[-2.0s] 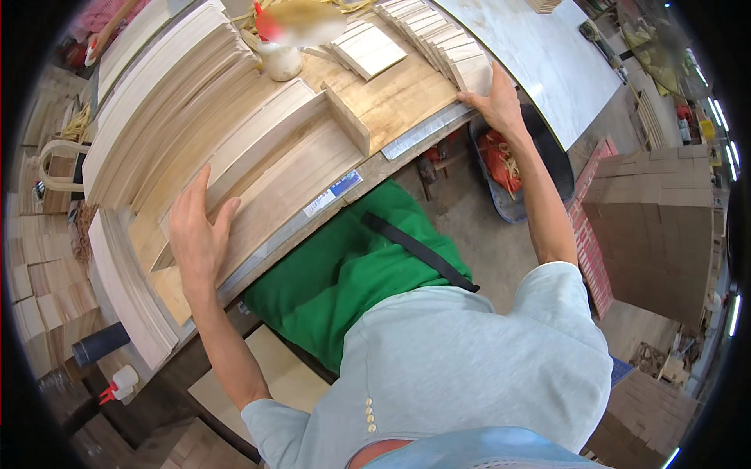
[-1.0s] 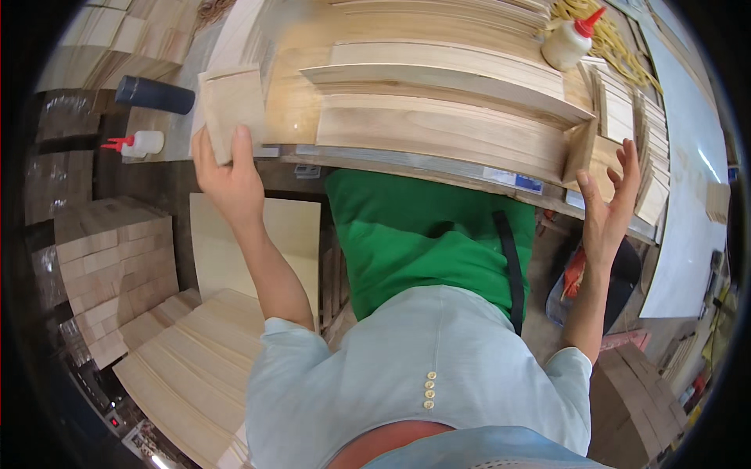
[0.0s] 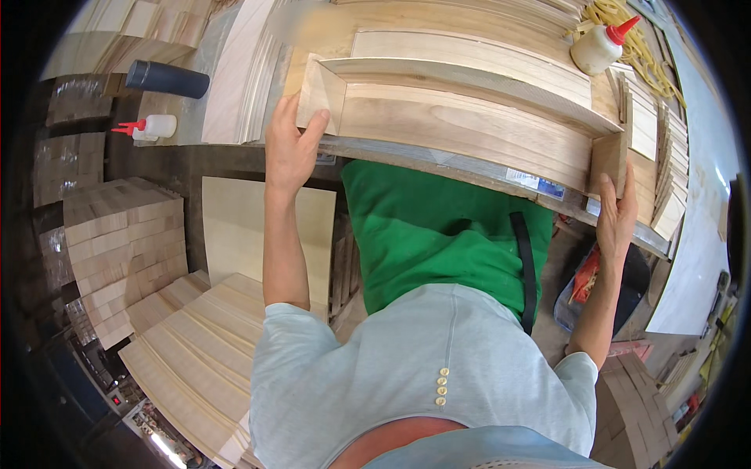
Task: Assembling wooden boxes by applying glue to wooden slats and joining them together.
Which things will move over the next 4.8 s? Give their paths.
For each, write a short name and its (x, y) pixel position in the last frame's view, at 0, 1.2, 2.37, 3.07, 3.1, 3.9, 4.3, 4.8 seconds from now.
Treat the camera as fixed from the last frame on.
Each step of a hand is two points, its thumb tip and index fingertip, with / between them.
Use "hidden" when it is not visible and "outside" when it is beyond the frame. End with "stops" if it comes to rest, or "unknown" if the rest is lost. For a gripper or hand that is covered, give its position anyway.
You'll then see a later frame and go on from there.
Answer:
long wooden box: (464, 117) (503, 124) (503, 124) (503, 124) (503, 124) (503, 124) (503, 124) (518, 134)
long wooden side slat: (475, 50) (487, 60) (478, 18) (489, 23) (471, 25) (531, 135) (528, 119) (524, 128)
left hand: (323, 110)/(316, 95) (423, 48)/(429, 24) (410, 6)/outside (426, 52)/outside (464, 83)/(474, 28) (367, 151)/(426, 60) (363, 132)/(415, 55) (385, 138)/(433, 67)
right hand: (605, 175)/(619, 152) (644, 217)/(656, 193) (589, 190)/(614, 159) (576, 228)/(538, 74) (578, 224)/(557, 74) (589, 203)/(616, 117) (605, 213)/(642, 121) (597, 205)/(621, 120)

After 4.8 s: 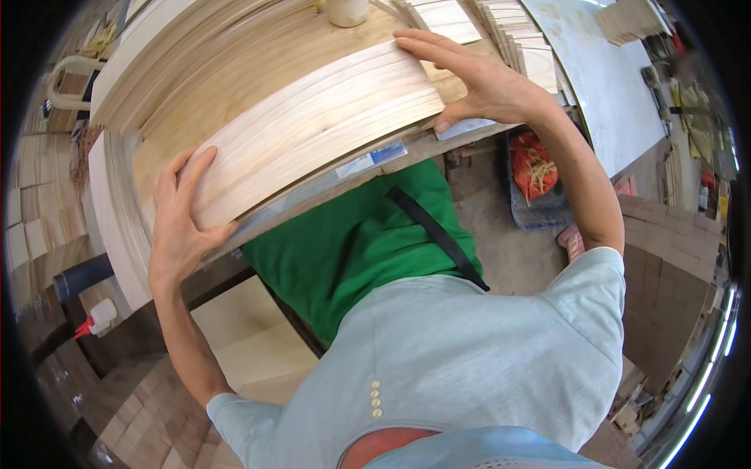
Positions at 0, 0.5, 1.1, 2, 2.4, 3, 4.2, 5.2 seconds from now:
long wooden box: (315, 141) (265, 156) (289, 153) (290, 134) (298, 117) (307, 131) (298, 118) (298, 118)
long wooden side slat: (315, 131) (251, 156) (281, 150) (293, 154) hidden hidden hidden hidden
yellow rubber band: hidden hidden hidden hidden hidden hidden outside (262, 121)
left hand: (226, 228)/(213, 152) (190, 271)/(150, 193) (149, 245)/(156, 209) (163, 248)/(141, 201) (188, 231)/(150, 176) (172, 233)/(149, 194) (134, 255)/(123, 240) (155, 217)/(145, 186)
right hand: (440, 131)/(400, 40) (459, 134)/(418, 35) (450, 71)/(435, 48) (454, 90)/(425, 25) (440, 107)/(413, 25) (410, 27)/(408, 32) outside (459, 43)/(444, 22)

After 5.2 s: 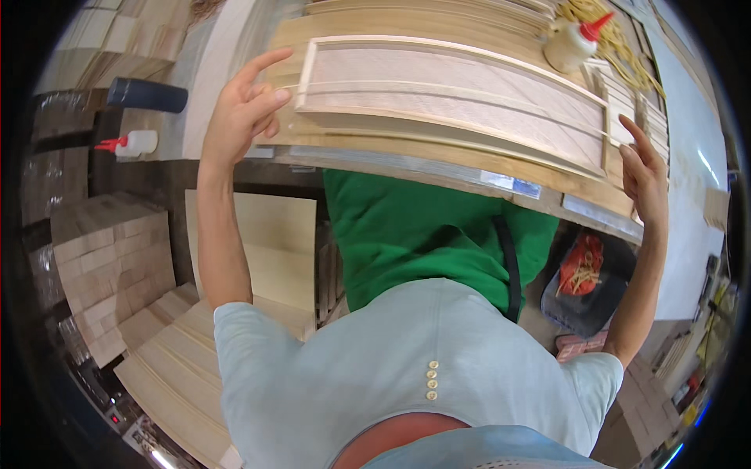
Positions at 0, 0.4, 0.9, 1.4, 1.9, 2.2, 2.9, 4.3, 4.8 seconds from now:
long wooden box: (460, 96) (453, 91) (454, 94) (459, 96) (461, 99) (472, 103) (482, 107) (465, 91) (465, 91)
yellow rubber band: (458, 87) (453, 68) hidden hidden hidden hidden hidden hidden hidden
yellow rubber band: hidden hidden hidden hidden hidden hidden hidden (667, 90) (549, 191)
left hand: (288, 91)/(289, 55) (304, 68)/(312, 45) (296, 44)/(302, 52) (278, 65)/(293, 61) (272, 75)/(295, 77) (239, 94)/(268, 81) (275, 103)/(297, 86) (247, 139)/(243, 111) (481, 124)/(510, 92)
right hand: (621, 145)/(617, 119) (610, 122)/(601, 103) (602, 106)/(591, 99) (600, 117)/(587, 113) (612, 125)/(587, 128) (640, 152)/(614, 125) (616, 134)/(605, 120) (666, 44)/(658, 33) (595, 161)/(569, 125)

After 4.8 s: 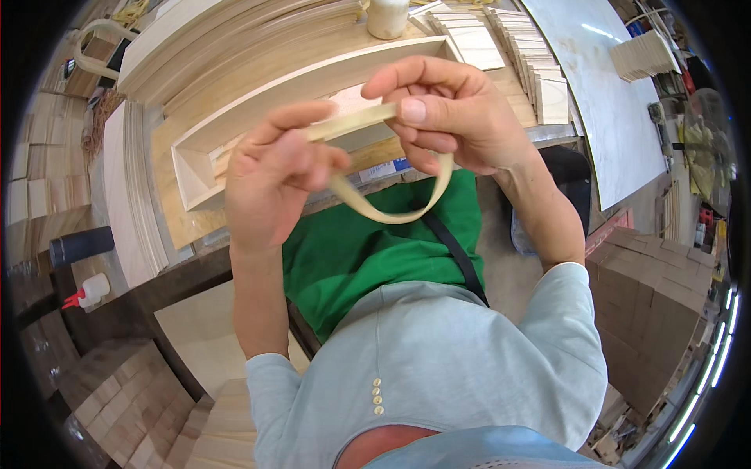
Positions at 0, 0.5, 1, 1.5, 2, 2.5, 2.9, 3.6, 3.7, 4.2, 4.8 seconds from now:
long wooden box: (305, 106) (305, 106) (314, 117) (314, 118) (317, 119) (316, 120) (326, 118) (324, 112) (322, 113) (309, 118) (308, 130)
yellow rubber band: (387, 164) (308, 130) (306, 101) (307, 94) (297, 70) hidden hidden hidden hidden hidden hidden
left hand: (292, 147)/(310, 101) (179, 206)/(166, 176) (183, 162)/(185, 138) (183, 151)/(186, 138) (173, 141)/(181, 144) (174, 137)/(186, 137) (174, 134)/(189, 133) (179, 140)/(190, 143) (174, 162)/(183, 158) (248, 213)/(269, 179) (262, 176)/(295, 128)
right hand: (412, 108)/(374, 92) (490, 78)/(482, 62) (470, 55)/(461, 42) (458, 70)/(452, 34) (450, 31)/(444, 39) (459, 32)/(443, 39) (457, 37)/(442, 37) (462, 41)/(453, 35) (458, 45)/(452, 21) (402, 122)/(339, 44) (404, 122)/(341, 44)

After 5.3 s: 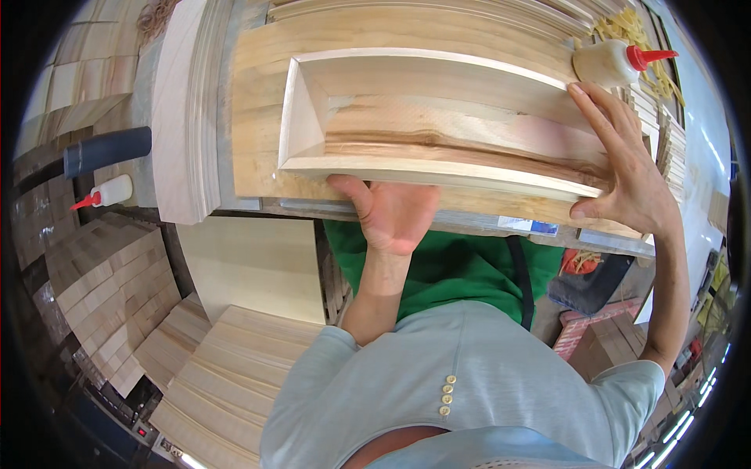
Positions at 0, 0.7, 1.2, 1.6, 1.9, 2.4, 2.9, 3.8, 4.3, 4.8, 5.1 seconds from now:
long wooden box: (440, 123) (468, 129) (478, 136) (506, 154) (492, 144) (495, 157) (499, 154) (484, 149) (504, 157) (491, 142) (465, 168)
left hand: (321, 183)/(387, 113) (376, 192)/(450, 131) (502, 192)/(529, 148) (405, 260)/(385, 155) (347, 194)/(369, 68) (343, 190)/(370, 68) (358, 187)/(400, 75) (291, 155)/(292, 109) (280, 165)/(279, 122) (362, 175)/(306, 130) (369, 184)/(311, 135)
right hand: (568, 221)/(574, 90) (563, 210)/(570, 87) (561, 210)/(578, 95) (601, 244)/(643, 140) (593, 206)/(619, 124) (596, 219)/(628, 142) (592, 212)/(615, 134) (645, 165)/(640, 138) (652, 164)/(637, 143) (376, 145)/(368, 46) (317, 181)/(318, 90)

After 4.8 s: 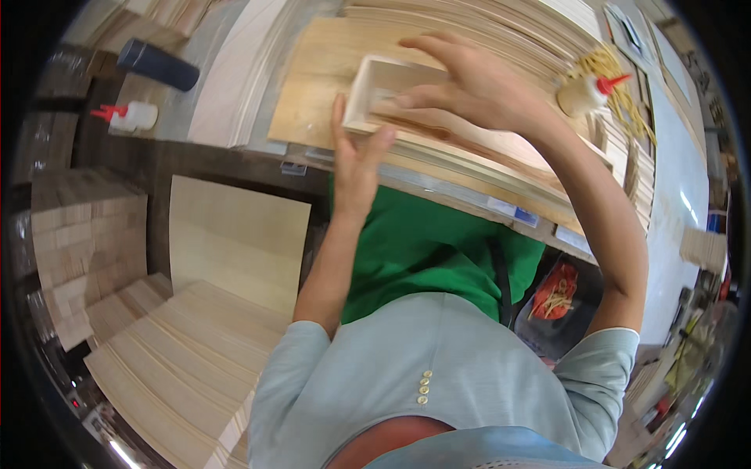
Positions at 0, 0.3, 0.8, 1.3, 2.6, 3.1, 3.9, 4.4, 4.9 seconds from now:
long wooden box: (481, 135) (454, 135) (446, 128) (470, 140) (488, 141) (537, 163) (527, 162) (506, 140) (361, 132)
left hand: (386, 130)/(342, 101) (391, 134)/(345, 106) (405, 135)/(349, 104) (314, 123)/(314, 100) (310, 93)/(329, 87) (545, 210)/(542, 171) (570, 222)/(573, 194) (478, 211)/(471, 187) (466, 214)/(394, 170)
right hand: (408, 96)/(412, 42) (350, 127)/(361, 73) (359, 126)/(354, 74) (603, 130)/(608, 115) (588, 173)/(584, 155) (590, 173)/(585, 153) (599, 163)/(583, 151) (558, 143)/(552, 115) (516, 129)/(505, 99)

